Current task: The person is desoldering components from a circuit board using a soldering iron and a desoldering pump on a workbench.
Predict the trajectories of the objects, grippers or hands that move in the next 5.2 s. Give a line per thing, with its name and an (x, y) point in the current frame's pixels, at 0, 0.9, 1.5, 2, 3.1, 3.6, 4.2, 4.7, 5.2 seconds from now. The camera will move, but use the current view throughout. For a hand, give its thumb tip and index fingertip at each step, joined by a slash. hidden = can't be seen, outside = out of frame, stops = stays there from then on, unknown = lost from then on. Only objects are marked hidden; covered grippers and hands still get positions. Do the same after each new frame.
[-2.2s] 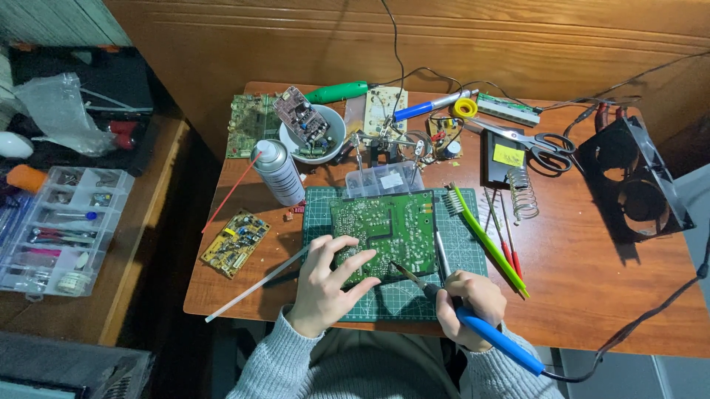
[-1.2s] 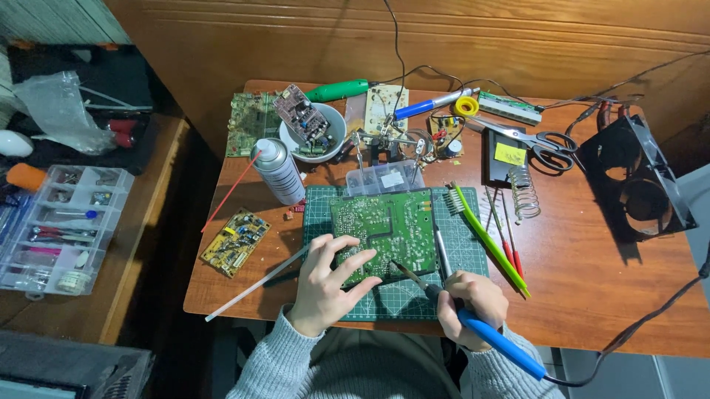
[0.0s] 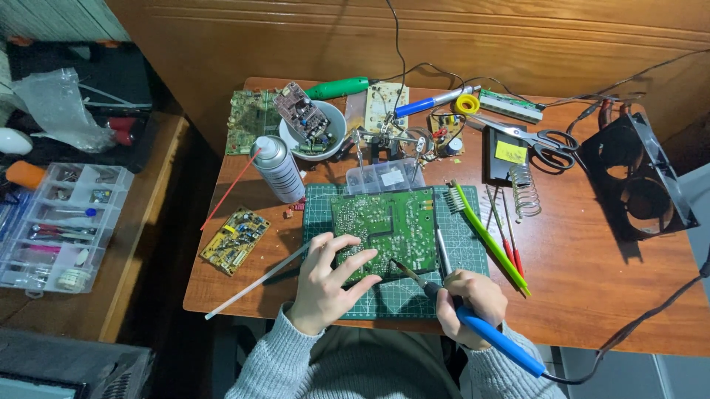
blue-handled soldering iron: (468, 317) (469, 317) (469, 318) (465, 317) (469, 318) (469, 316) (470, 316) (483, 321) (498, 329)
left hand: (378, 274)/(371, 251) (377, 274)/(371, 253) (378, 274)/(371, 252) (378, 275)/(371, 252) (377, 274)/(371, 253) (377, 274)/(371, 253) (378, 275)/(371, 253) (374, 271)/(363, 238) (375, 269)/(360, 234)
right hand: (440, 291)/(447, 303) (441, 289)/(449, 302) (442, 292)/(451, 305) (437, 295)/(446, 303) (440, 293)/(449, 304) (441, 289)/(449, 301) (443, 292)/(449, 301) (459, 294)/(463, 304) (470, 301)/(474, 310)

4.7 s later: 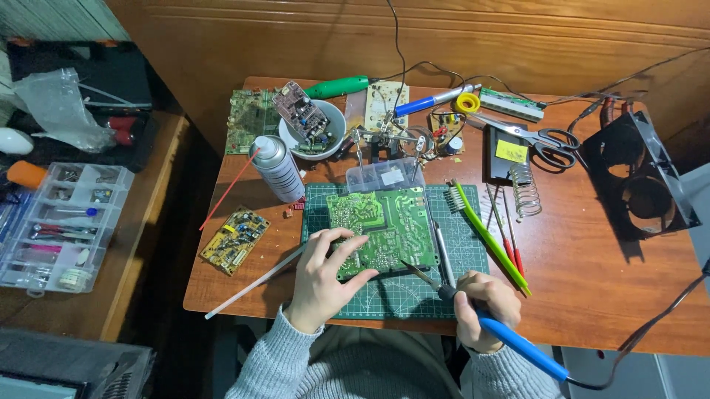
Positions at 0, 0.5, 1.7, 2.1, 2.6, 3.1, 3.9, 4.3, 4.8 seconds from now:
blue-handled soldering iron: (484, 320) (498, 329) (495, 334) (470, 331) (465, 329) (465, 332) (457, 336) (462, 335) (465, 332)
right hand: (459, 294)/(463, 303) (471, 300)/(474, 310) (468, 307)/(474, 322) (444, 303)/(451, 314) (437, 304)/(446, 313) (439, 304)/(447, 315) (434, 308)/(440, 318) (436, 308)/(443, 318) (440, 303)/(447, 315)

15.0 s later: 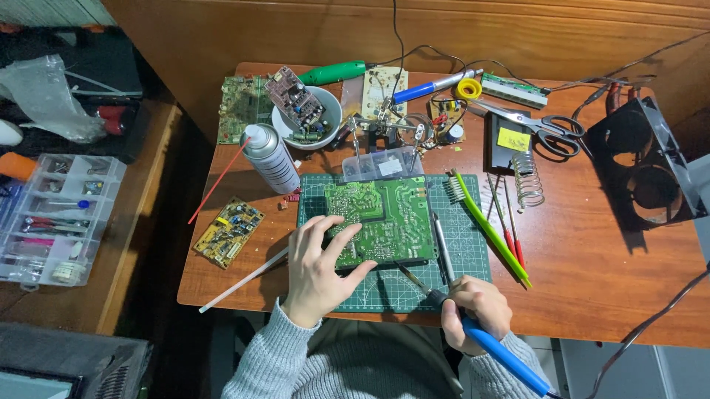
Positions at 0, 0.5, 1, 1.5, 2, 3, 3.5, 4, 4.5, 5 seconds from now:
large green circuit board: (379, 222) (379, 222) (379, 223) (379, 223) (380, 224) (380, 220) (377, 233) (375, 241) stops
blue-handled soldering iron: (470, 328) (465, 324) (464, 325) (462, 324) (467, 325) (462, 304) (470, 314) (462, 320) stops
left hand: (373, 260)/(357, 227) (374, 262)/(361, 228) (373, 262)/(362, 228) (373, 262)/(363, 228) (372, 262)/(363, 228) (370, 257)/(358, 224) (353, 268)/(341, 230) (350, 275)/(328, 217) (351, 279)/(348, 231) (351, 278)/(351, 235)
right hand: (446, 300)/(452, 310) (440, 298)/(448, 307) (439, 298)/(448, 308) (437, 298)/(447, 308) (442, 298)/(449, 307) (434, 275)/(442, 288) (450, 291)/(449, 296) (435, 294)/(441, 306) (434, 300)/(441, 311) (430, 298)/(438, 310)

